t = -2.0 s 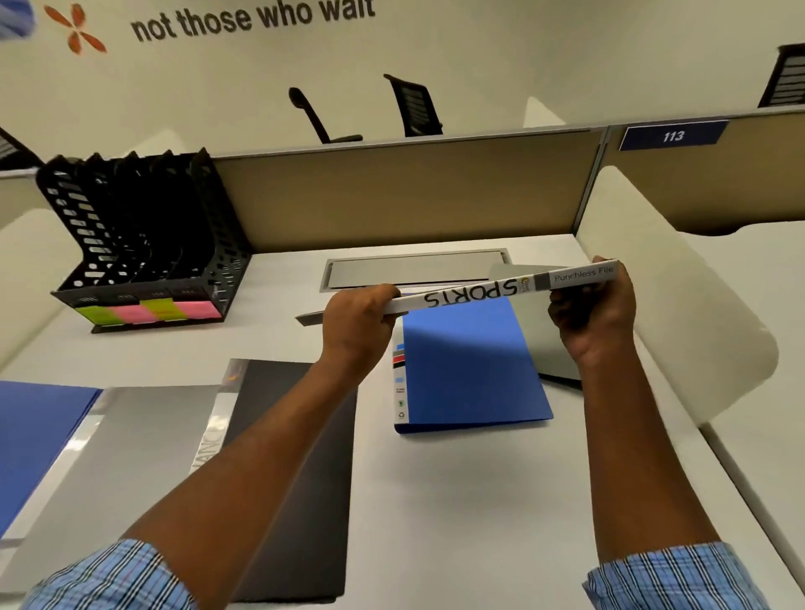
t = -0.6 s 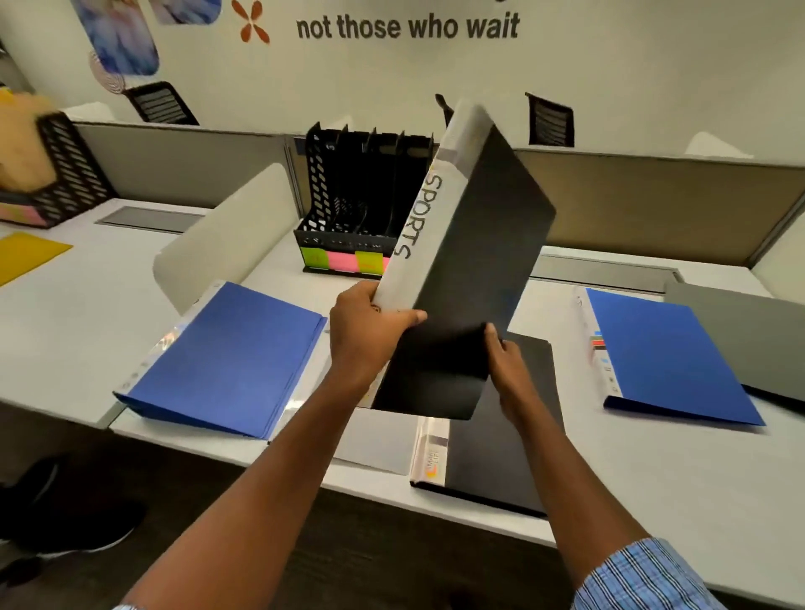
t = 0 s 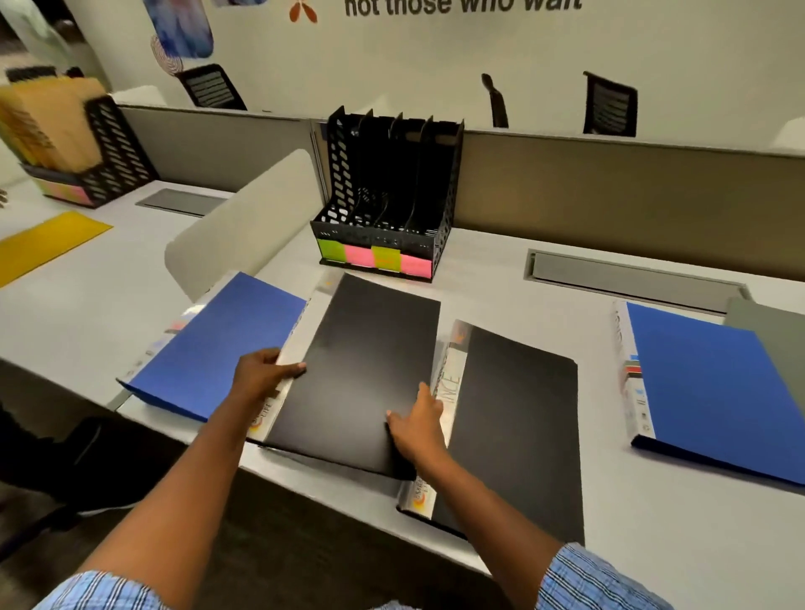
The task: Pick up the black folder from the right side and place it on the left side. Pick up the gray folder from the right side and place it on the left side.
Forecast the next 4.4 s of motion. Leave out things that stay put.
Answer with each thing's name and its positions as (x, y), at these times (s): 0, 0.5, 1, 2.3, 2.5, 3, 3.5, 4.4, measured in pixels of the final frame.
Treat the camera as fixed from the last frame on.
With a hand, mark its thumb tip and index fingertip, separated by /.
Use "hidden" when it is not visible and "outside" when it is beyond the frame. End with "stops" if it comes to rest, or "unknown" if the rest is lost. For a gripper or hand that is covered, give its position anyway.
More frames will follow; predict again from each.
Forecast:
black SPORTS folder: (355, 372) (353, 395) (359, 396) (427, 370) stops
gray ADMIN folder: (775, 340) (775, 340) (775, 340) (775, 340) (775, 340) outside outside outside
blue ADMIN folder: (711, 390) (711, 390) (711, 390) (729, 389) (747, 392) (744, 386) (757, 380) outside
left hand: (305, 368)/(295, 361) (307, 384)/(300, 380) (311, 393)/(294, 391) (728, 430)/(674, 393) (743, 425)/(693, 377) (795, 456)/(759, 405) (792, 449)/(754, 411) outside
right hand: (389, 414)/(414, 391) (356, 434)/(399, 408) (350, 450)/(381, 413) (792, 426)/outside outside outside outside outside

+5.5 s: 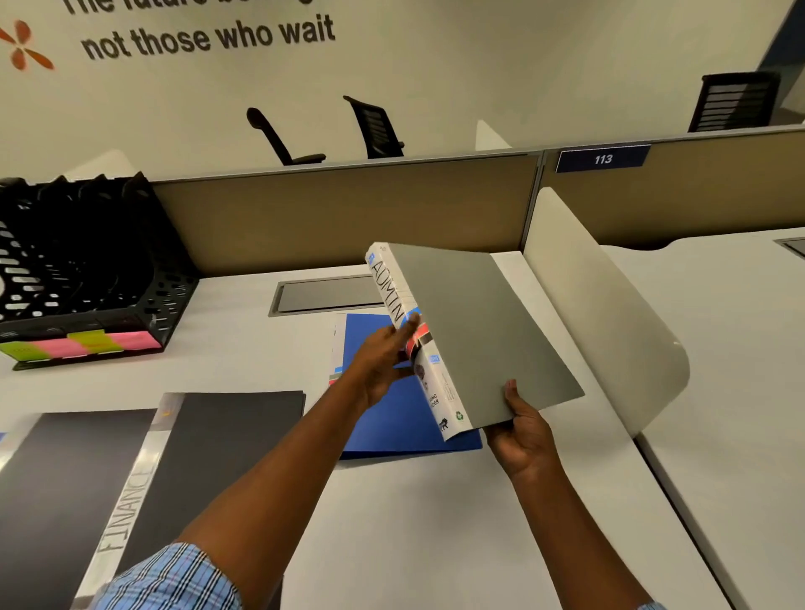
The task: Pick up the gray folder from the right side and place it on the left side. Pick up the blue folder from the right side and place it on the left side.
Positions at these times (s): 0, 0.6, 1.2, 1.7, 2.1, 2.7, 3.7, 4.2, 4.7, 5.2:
gray ADMIN folder: (475, 333) (487, 351) (506, 351) (515, 355) (476, 367) (426, 433) (394, 502) (397, 517) stops
blue ADMIN folder: (392, 409) (383, 383) (415, 374) (430, 385) (514, 320) (514, 320) (514, 320) (514, 320) (487, 338) (480, 330)
left hand: (408, 319)/(407, 338) (374, 415)/(340, 412) (414, 380)/(391, 374) (438, 366)/(427, 365) (385, 351)/(404, 365) (364, 475)/(340, 431) (315, 534)/(304, 509) (356, 464)/(336, 435) (432, 394)/(411, 384) (449, 375)/(435, 370)
right hand: (503, 382)/(498, 375) (508, 396)/(503, 391) (530, 398)/(523, 391) (531, 397)/(529, 391) (497, 409)/(496, 402) (479, 479)/(487, 464) (433, 567)/(491, 593) (465, 491)/(498, 498) (502, 378)/(497, 387) (500, 350)/(496, 358)

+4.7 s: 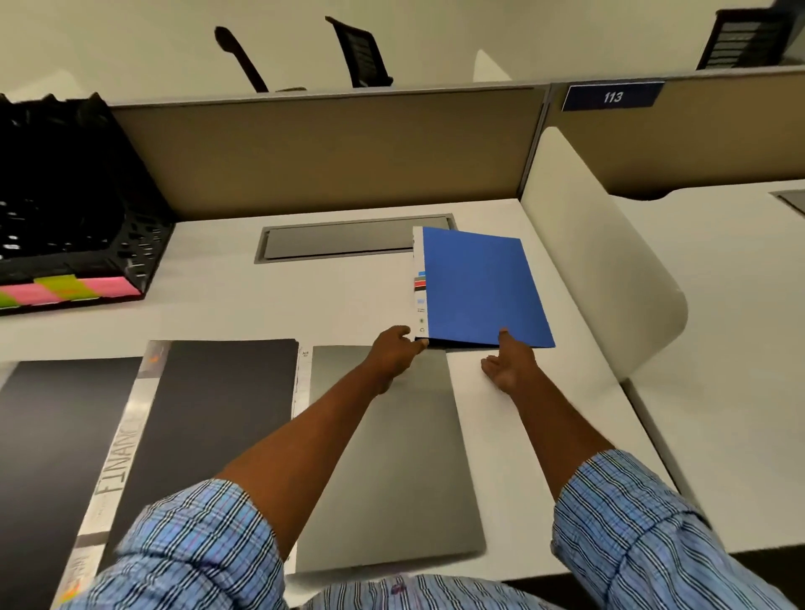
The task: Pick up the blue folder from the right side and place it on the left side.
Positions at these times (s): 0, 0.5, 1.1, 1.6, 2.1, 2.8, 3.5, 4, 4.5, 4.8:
blue ADMIN folder: (478, 289) (471, 282) (475, 271) (465, 296) (459, 299) (408, 400) (401, 417) (386, 421) (396, 392) (396, 392)
left hand: (429, 341)/(406, 332) (446, 323)/(431, 318) (439, 288)/(432, 301) (483, 291)/(460, 276) (465, 341)/(434, 310) (319, 489)/(308, 445) (314, 485)/(309, 458) (315, 473)/(305, 455) (266, 457)/(249, 447) (165, 469)/(163, 453)
right hand: (499, 326)/(493, 335) (497, 299)/(492, 307) (497, 288)/(504, 278) (533, 347)/(535, 331) (536, 349)/(555, 371) (457, 458)/(472, 476) (442, 485)/(470, 496) (427, 482)/(463, 489) (376, 451)/(415, 424) (270, 433)/(299, 414)

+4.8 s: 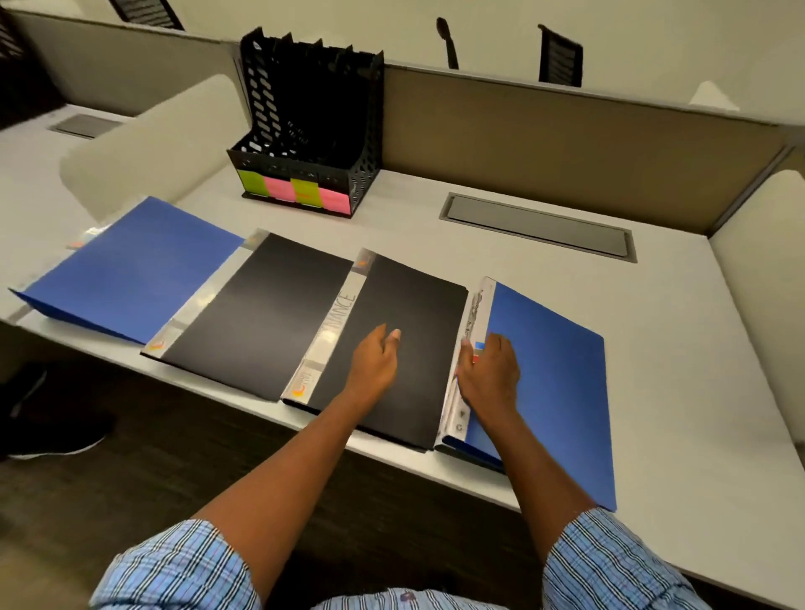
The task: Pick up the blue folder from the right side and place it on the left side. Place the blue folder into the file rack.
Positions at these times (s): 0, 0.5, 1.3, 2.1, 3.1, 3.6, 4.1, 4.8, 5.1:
blue HR folder: (132, 270) (132, 270) (132, 270) (132, 270) (139, 271) (118, 217) (78, 34) outside outside
left hand: (395, 332)/(383, 324) (256, 293)/(260, 288) (253, 237)/(255, 230) (172, 222)/(174, 222) (142, 206)/(135, 210) (131, 136)/(140, 138) outside outside outside
right hand: (468, 340)/(485, 338) (315, 293)/(341, 294) (275, 243)/(308, 234) (167, 240)/(203, 238) (153, 245)/(202, 249) (143, 181)/(197, 189) (86, 132)/(133, 95) (186, 110)/(189, 64) (198, 114)/(203, 70)

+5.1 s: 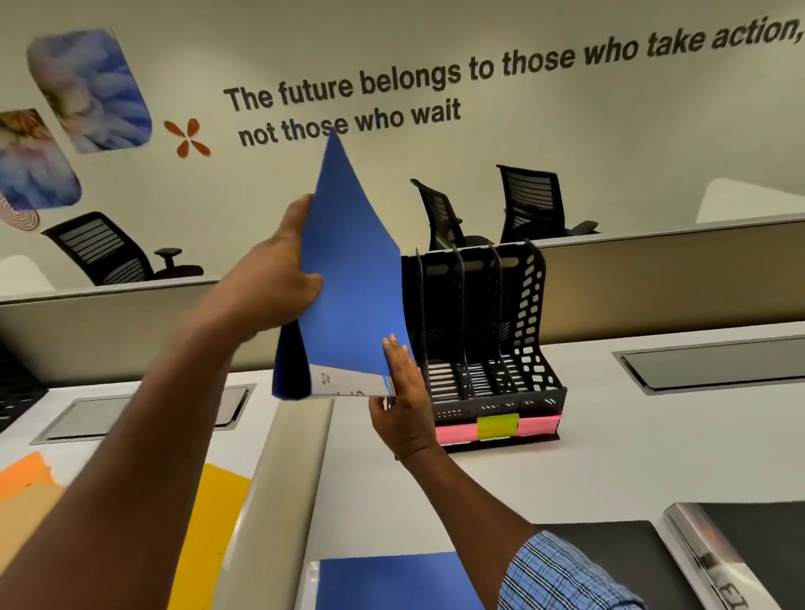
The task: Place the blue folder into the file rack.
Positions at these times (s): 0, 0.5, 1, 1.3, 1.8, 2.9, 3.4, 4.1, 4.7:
blue HR folder: (346, 283) (373, 298) (393, 312) (393, 322) (402, 329) (381, 341) stops
blue HR folder: (387, 585) (387, 585) (387, 585) (387, 585) (387, 585) (387, 585) (387, 585) outside outside
left hand: (314, 272)/(315, 189) (346, 273)/(368, 224) (374, 274)/(393, 244) (380, 282)/(389, 275) (396, 269)/(396, 274) (335, 350)/(353, 372) (355, 571)/(331, 564) (336, 584)/(306, 566) (350, 475)/(336, 482)
right hand: (384, 397)/(392, 340) (390, 398)/(400, 357) (383, 393)/(397, 371) (376, 387)/(406, 373) (385, 393)/(403, 379) (385, 422)/(428, 395) (406, 567)/(439, 545) outside/(424, 577) (378, 530)/(418, 503)

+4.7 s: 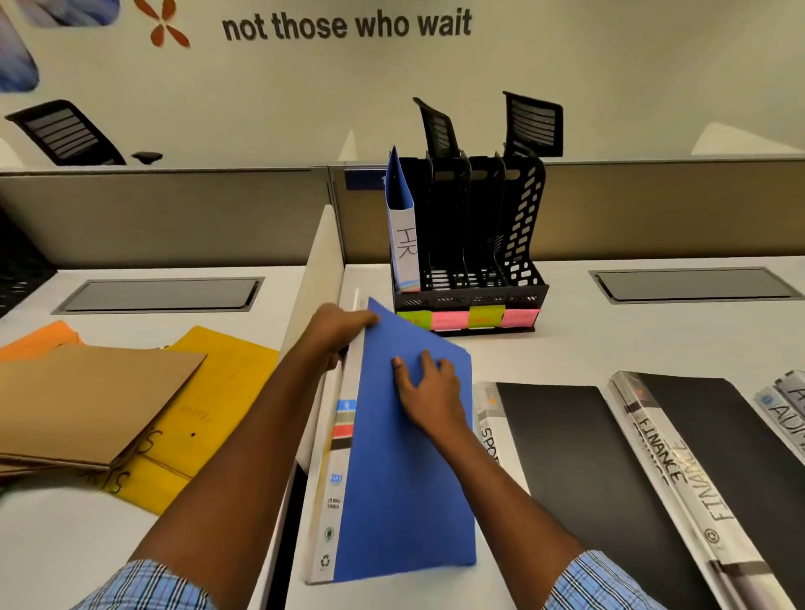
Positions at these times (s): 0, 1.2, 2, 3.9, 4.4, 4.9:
blue HR folder: (396, 447) (412, 154) (421, 202) (406, 214) (410, 219) (411, 228)
left hand: (376, 316)/(362, 325) (409, 13)/(416, 74) (427, 100)/(432, 101) (402, 145)/(401, 154) (396, 167)/(397, 175) (401, 185)/(392, 182)
right hand: (395, 359)/(423, 351) (423, 241)/(446, 203) (408, 263)/(422, 229) (406, 275)/(412, 263) (412, 254)/(413, 245) (418, 266)/(410, 268)

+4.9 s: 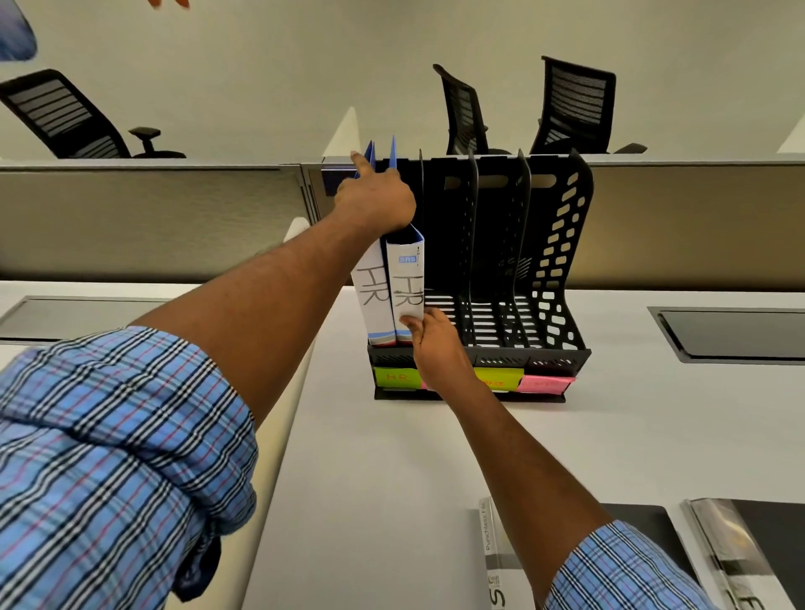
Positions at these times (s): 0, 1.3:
blue HR folder: (405, 258) (409, 274)
left hand: (389, 201)/(380, 194) (446, 438)/(448, 427)
right hand: (411, 317)/(402, 314) (456, 446)/(477, 423)

